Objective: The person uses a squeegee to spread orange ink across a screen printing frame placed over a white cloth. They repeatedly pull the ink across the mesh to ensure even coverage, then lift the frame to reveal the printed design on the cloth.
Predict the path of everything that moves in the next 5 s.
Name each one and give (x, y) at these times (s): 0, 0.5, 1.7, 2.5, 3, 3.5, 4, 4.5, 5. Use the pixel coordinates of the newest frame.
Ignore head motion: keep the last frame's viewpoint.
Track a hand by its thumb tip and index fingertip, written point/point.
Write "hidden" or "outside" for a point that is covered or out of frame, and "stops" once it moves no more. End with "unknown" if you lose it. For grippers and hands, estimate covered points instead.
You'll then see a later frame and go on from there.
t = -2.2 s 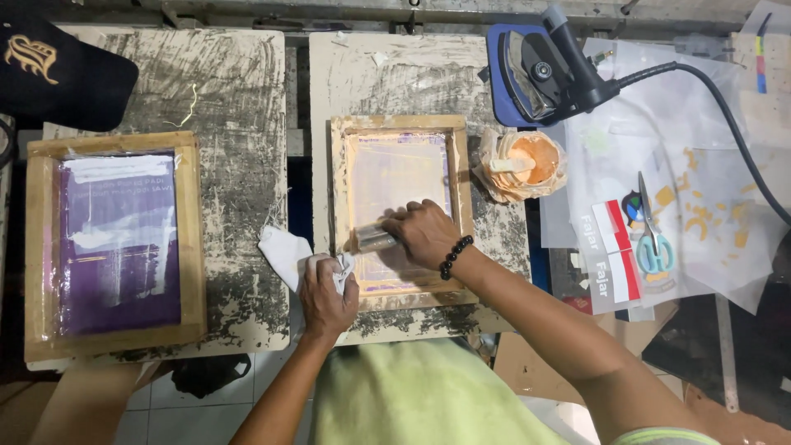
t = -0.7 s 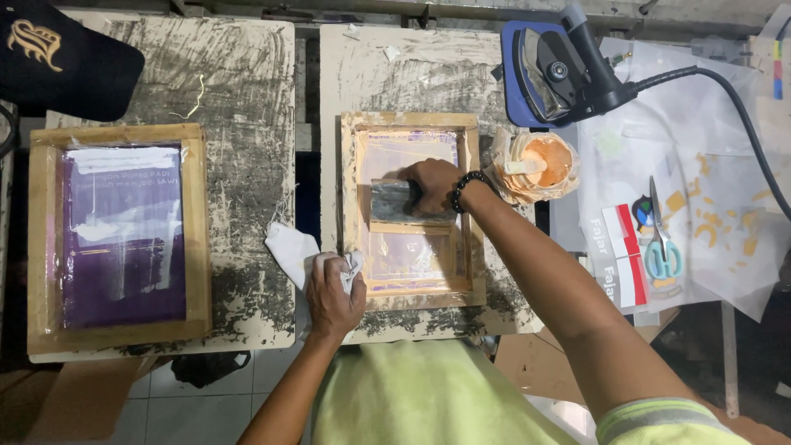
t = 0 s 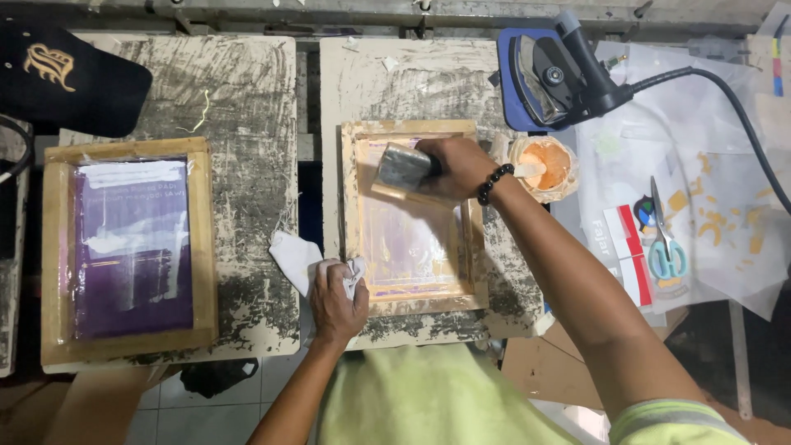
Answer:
ink-stained squeegee: (412, 173) (419, 248) (406, 153) (410, 180) (417, 170) (406, 210) (434, 218) (450, 217) (446, 226)
white cloth rag: (307, 263) (307, 262) (309, 263) (307, 261) (306, 259) (305, 260) (309, 282) (297, 229) (328, 120)
left hand: (359, 279)/(349, 275) (358, 278)/(350, 276) (359, 276)/(351, 274) (359, 278)/(350, 275) (359, 278)/(348, 276) (362, 279)/(349, 274) (316, 266)/(316, 253) (292, 193)/(282, 200) (341, 106)/(341, 88)
right hand: (420, 188)/(415, 162) (419, 261)/(408, 239) (410, 164)/(399, 142) (416, 187)/(407, 176) (428, 180)/(420, 172) (416, 218)/(407, 214) (449, 239)/(447, 224) (464, 244)/(463, 226) (460, 254)/(457, 233)

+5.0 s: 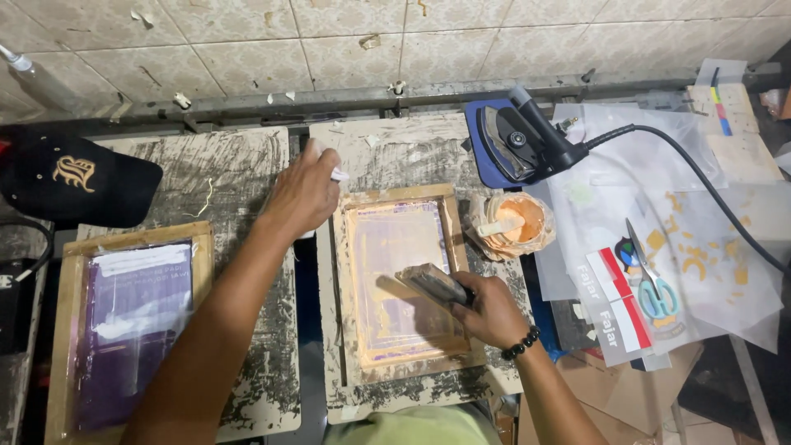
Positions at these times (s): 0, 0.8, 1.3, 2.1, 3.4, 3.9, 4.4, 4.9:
ink-stained squeegee: (435, 286) (443, 276) (444, 297) (452, 317) (448, 295) (452, 295) (458, 296) (488, 302)
white cloth rag: (321, 198) (369, 165) stops
left hand: (331, 188)/(330, 173) (384, 186)/(381, 146) (378, 369)/(419, 338) (376, 385)/(434, 365) (368, 314)/(419, 299) (373, 293)/(413, 276) (374, 273)/(408, 257) (411, 275)/(415, 251)
right hand: (451, 312)/(447, 292) (448, 281)/(445, 262) (450, 288)/(446, 290) (455, 310)/(462, 312) (461, 287)/(462, 286) (464, 287)/(463, 284) (470, 290)/(468, 285) (500, 297)/(495, 287)

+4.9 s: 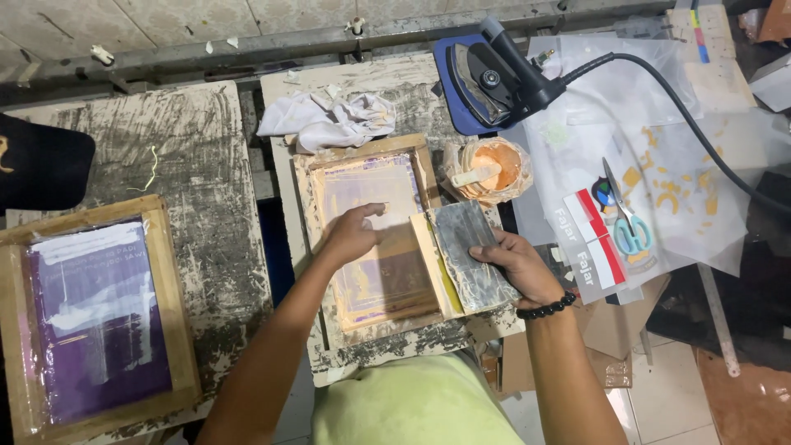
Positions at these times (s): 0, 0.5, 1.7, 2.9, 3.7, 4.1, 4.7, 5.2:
ink-stained squeegee: (465, 258) (477, 272) (455, 257) (443, 282) (438, 278) (438, 271) (458, 262) (463, 270)
left hand: (384, 237)/(388, 211) (386, 242)/(385, 199) (346, 288)/(356, 256) (360, 332)/(408, 315) (354, 315)/(390, 297) (348, 297)/(372, 283) (344, 239)/(354, 208) (341, 226)/(350, 184)
right hand: (476, 252)/(471, 242) (487, 268)/(478, 254) (463, 253)/(460, 245) (436, 287)/(458, 279) (432, 280)/(450, 271) (433, 276)/(450, 266) (455, 269)/(472, 257) (462, 280)/(480, 267)

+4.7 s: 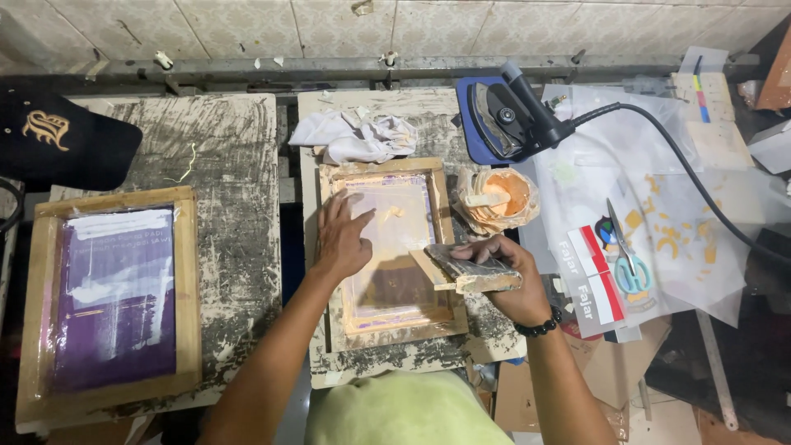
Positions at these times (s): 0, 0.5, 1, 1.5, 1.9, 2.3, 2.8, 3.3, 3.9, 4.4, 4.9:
ink-stained squeegee: (467, 269) (471, 278) (466, 280) (485, 278) (483, 280) (484, 280) (485, 282) stops
left hand: (359, 244)/(372, 217) (357, 232)/(371, 194) (360, 259)/(365, 254) (400, 306)/(403, 269) (407, 313)/(413, 268) (416, 320)/(433, 272) (430, 328)/(455, 278) (438, 334)/(467, 285) (453, 344)/(475, 289) (444, 334)/(452, 287) (446, 331)/(468, 288)
right hand: (464, 276)/(481, 266) (470, 287)/(487, 276) (469, 280)/(487, 281) (485, 293)/(509, 276) (481, 293)/(506, 275) (479, 293)/(506, 275) (481, 295)/(506, 277) (480, 298)/(505, 278) (480, 301)/(504, 280) (477, 299)/(501, 280) (474, 294)/(500, 279)

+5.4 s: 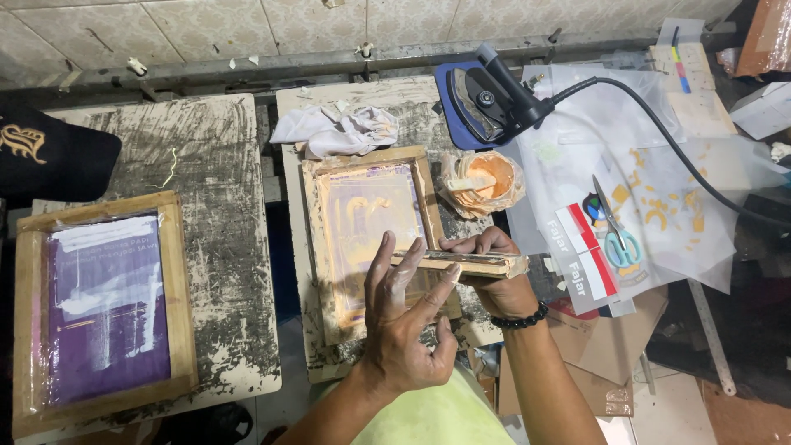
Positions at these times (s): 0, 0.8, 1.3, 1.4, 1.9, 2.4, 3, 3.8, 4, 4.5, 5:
ink-stained squeegee: (459, 262) (460, 260) (460, 260) (459, 260) (462, 259) (469, 263) (470, 262) (467, 259) (469, 261) (486, 268) (480, 266)
left hand: (439, 321)/(455, 267) (393, 310)/(389, 275) (392, 290)/(388, 268) (391, 289)/(379, 273) (377, 271)/(367, 244) (325, 199)/(309, 178) (329, 198)/(312, 179) (382, 258)/(383, 236) (333, 225)/(311, 201) (335, 196)/(308, 171) (355, 208)/(344, 186)
right hand: (460, 272)/(481, 255) (459, 273)/(485, 252) (461, 275)/(483, 253) (461, 274)/(482, 254) (460, 275)/(487, 255) (467, 279)/(492, 258) (467, 277)/(491, 255) (467, 273)/(491, 250) (468, 276)/(493, 254) (486, 283)/(511, 264) (479, 283)/(504, 261)

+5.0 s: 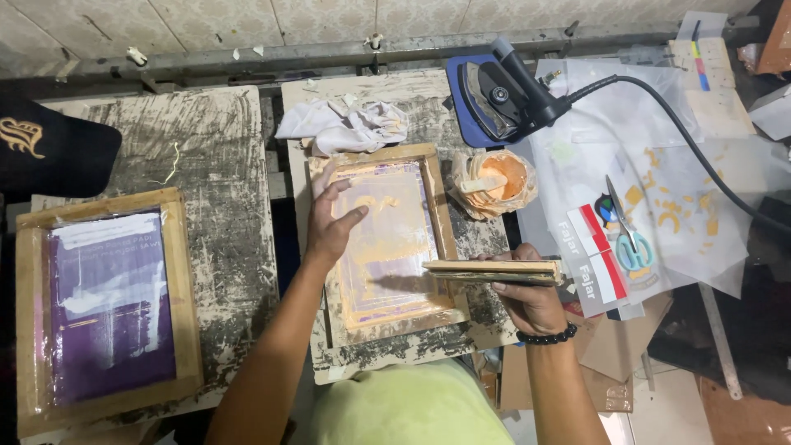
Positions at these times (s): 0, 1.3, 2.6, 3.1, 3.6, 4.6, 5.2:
ink-stained squeegee: (494, 271) (492, 272) (489, 271) (490, 274) (479, 273) (474, 261) (488, 268)
left hand: (366, 208)/(355, 185) (469, 301)/(447, 275) (517, 336)/(514, 264) (472, 320)/(472, 280) (443, 281)/(427, 279) (437, 276)/(417, 264) (356, 238)/(330, 206)
right hand: (493, 288)/(519, 266) (489, 287)/(509, 264) (476, 286)/(500, 269) (474, 286)/(496, 266) (473, 287)/(494, 267) (473, 276)/(492, 256) (484, 287)/(496, 257)

